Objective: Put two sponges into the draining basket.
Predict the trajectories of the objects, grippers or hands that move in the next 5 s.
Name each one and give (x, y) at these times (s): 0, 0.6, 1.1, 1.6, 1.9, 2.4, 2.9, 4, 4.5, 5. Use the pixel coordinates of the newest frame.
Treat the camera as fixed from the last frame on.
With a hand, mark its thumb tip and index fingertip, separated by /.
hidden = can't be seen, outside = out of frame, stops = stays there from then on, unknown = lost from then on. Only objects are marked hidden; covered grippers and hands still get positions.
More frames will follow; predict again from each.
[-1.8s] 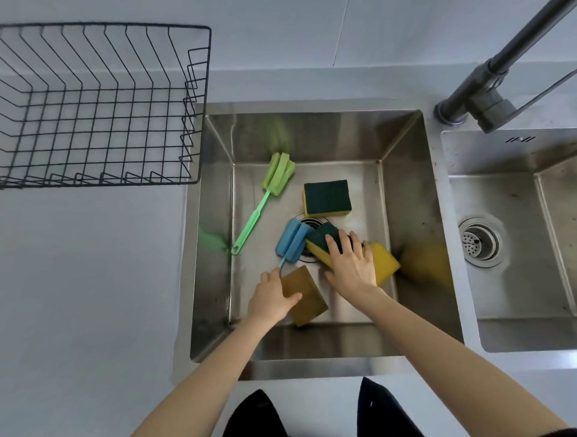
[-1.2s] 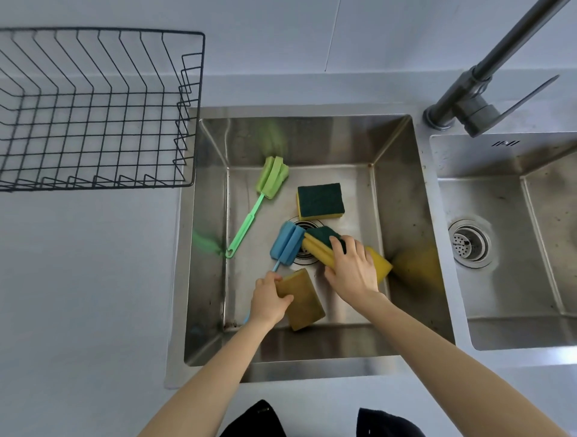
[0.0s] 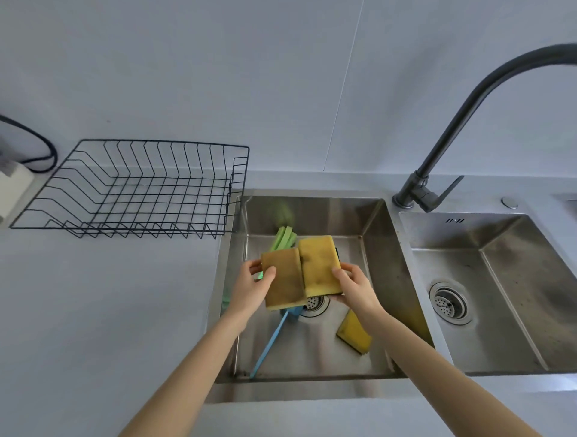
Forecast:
brownish worn sponge: (283, 278) (259, 248) (215, 224) (172, 205) (158, 200) (154, 196) (158, 196) (180, 184) (185, 183) (186, 182)
stained yellow sponge: (320, 265) (303, 239) (265, 204) (211, 167) (207, 177) (208, 179) (208, 183) (214, 182) stops
left hand: (275, 264)/(263, 257) (254, 239)/(240, 226) (204, 216)/(195, 206) (158, 198)/(150, 192) (144, 192)/(137, 189) (141, 191)/(133, 186) (143, 189)/(137, 186) (172, 172)/(164, 170) (189, 186)/(172, 169) (193, 182)/(174, 161)
right hand: (331, 265)/(333, 262) (311, 242)/(314, 243) (273, 205)/(279, 206) (215, 162)/(225, 167) (208, 173)/(219, 173) (214, 174)/(214, 159) (211, 195)/(214, 175) (214, 194)/(201, 168) (208, 195)/(206, 166) (207, 190)/(209, 166)

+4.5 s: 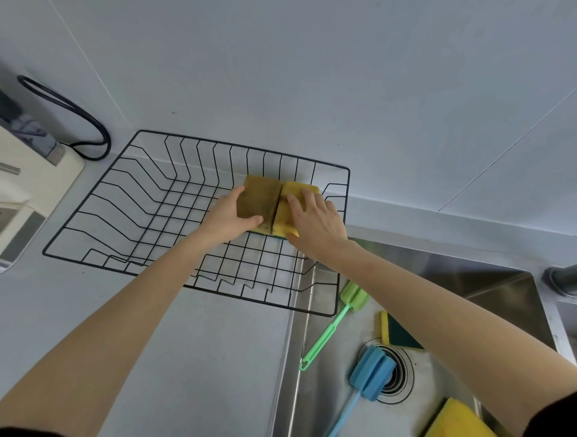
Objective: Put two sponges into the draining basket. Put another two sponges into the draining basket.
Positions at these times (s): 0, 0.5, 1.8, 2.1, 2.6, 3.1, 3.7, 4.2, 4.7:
yellow sponge with dark green pad: (398, 332) (398, 332) (398, 332) (398, 332) (398, 332) (398, 332) (405, 317) (399, 310) (403, 332)
bright yellow sponge: (458, 423) (458, 423) (458, 423) (458, 423) (458, 423) (446, 432) (442, 429) (443, 419) (465, 371)
left hand: (263, 214)/(243, 183) (271, 212)/(248, 176) (463, 336)/(454, 272) (455, 365)/(445, 312) (431, 369)/(425, 327) (409, 356)/(419, 321) (408, 331)/(408, 299) (412, 334)/(390, 298) (419, 350)/(388, 313)
right hand: (286, 230)/(288, 189) (290, 228)/(294, 190) (501, 379)/(507, 332) (483, 429)/(489, 387) (461, 421)/(465, 385) (446, 410)/(451, 392) (439, 401)/(449, 392) (447, 394)/(447, 376) (481, 357)/(492, 338)

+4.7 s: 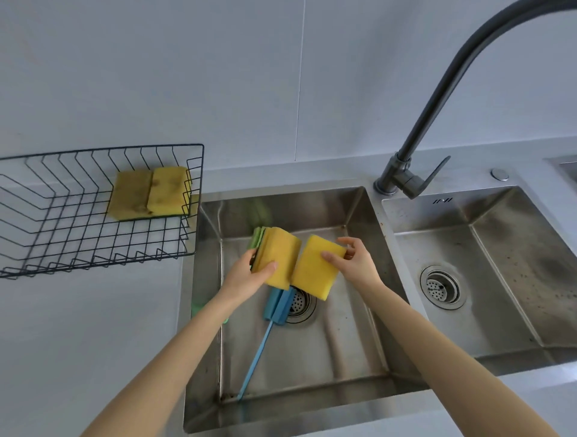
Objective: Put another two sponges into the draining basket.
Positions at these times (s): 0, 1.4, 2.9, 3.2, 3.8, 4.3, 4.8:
yellow sponge with dark green pad: (277, 258) (166, 216) (17, 205) (20, 204) (15, 203) (21, 204) (26, 205)
bright yellow sponge: (318, 267) (224, 205) (79, 198) (78, 200) (76, 204) (88, 199) (87, 199)
left hand: (276, 261)/(260, 246) (143, 225)/(134, 209) outside outside outside outside outside
right hand: (321, 251)/(336, 239) (233, 193)/(252, 185) (100, 183)/(101, 184) (80, 209)/(75, 179) (84, 231)/(69, 191) (104, 221)/(86, 186) (100, 224)/(91, 189)

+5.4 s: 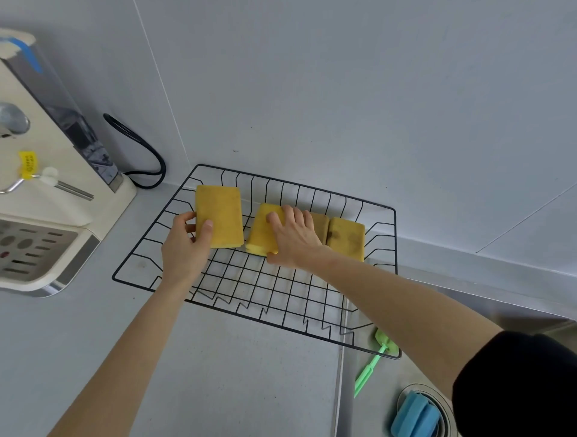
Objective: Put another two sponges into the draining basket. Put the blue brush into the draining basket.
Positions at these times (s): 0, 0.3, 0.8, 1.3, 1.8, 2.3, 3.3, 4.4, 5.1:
yellow sponge with dark green pad: (219, 216) (229, 217) (236, 221) (235, 221) (231, 219) stops
blue sponge brush: (408, 432) (408, 432) (408, 432) (408, 432) (408, 432) (408, 432) (408, 432) outside outside
left hand: (209, 219)/(195, 212) (216, 213)/(207, 210) (238, 224)/(218, 207) (237, 224)/(214, 205) (278, 220)/(265, 194) (406, 268)/(391, 227) (436, 435)/(418, 391) outside (445, 436)/(438, 427)
right hand: (267, 256)/(270, 216) (268, 253)/(269, 215) (271, 254)/(272, 212) (273, 255)/(274, 210) (326, 245)/(331, 192) (451, 312)/(460, 251) outside/(459, 378) outside/(435, 404) outside/(502, 410)

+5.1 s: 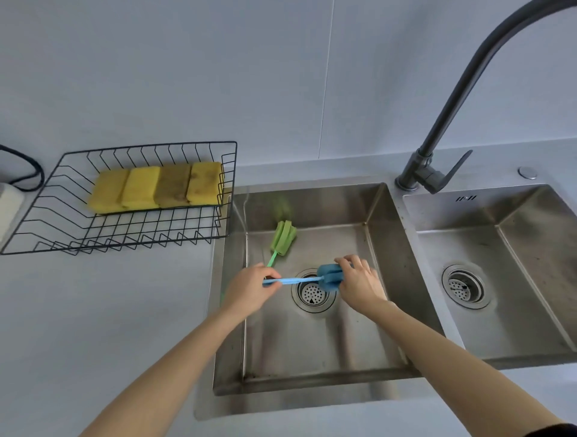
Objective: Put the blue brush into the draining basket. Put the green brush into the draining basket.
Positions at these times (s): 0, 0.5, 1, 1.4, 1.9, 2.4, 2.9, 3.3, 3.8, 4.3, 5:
blue sponge brush: (307, 279) (311, 264) (310, 242) (298, 232) (252, 186) (218, 180) (220, 189) stops
left hand: (280, 277)/(280, 276) (287, 260)/(288, 253) (296, 279)/(285, 246) (272, 262)/(270, 238) (217, 207)/(215, 182) (188, 201)/(185, 181) (194, 208)/(189, 191) (196, 209)/(190, 188) (210, 186)/(205, 159) (257, 204)/(257, 179) (274, 253)/(272, 236)
right hand: (341, 277)/(333, 255) (302, 262)/(297, 257) (310, 229)/(310, 225) (320, 194)/(315, 196) (313, 140)/(305, 137) (270, 147)/(261, 146) (269, 161)/(262, 160) (269, 164)/(269, 158) (289, 166)/(298, 145) (312, 195)/(318, 165) (303, 248)/(303, 221)

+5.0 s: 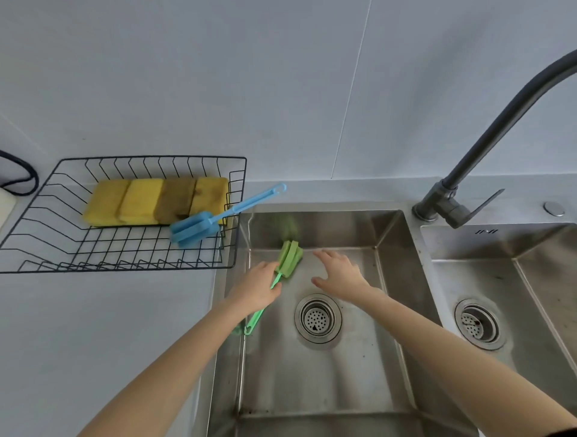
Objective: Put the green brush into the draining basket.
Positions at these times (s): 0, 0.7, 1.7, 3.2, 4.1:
green sponge brush: (274, 283) (274, 285) (300, 277) (295, 215) (230, 229)
left hand: (280, 282)/(278, 261) (272, 308)/(264, 289) (285, 289)/(285, 288) (271, 271)/(256, 230) (195, 252)/(191, 228)
right hand: (312, 277)/(313, 247) (298, 268)/(278, 243) (302, 273)/(291, 250) (308, 199)/(304, 193) (273, 208)/(275, 204)

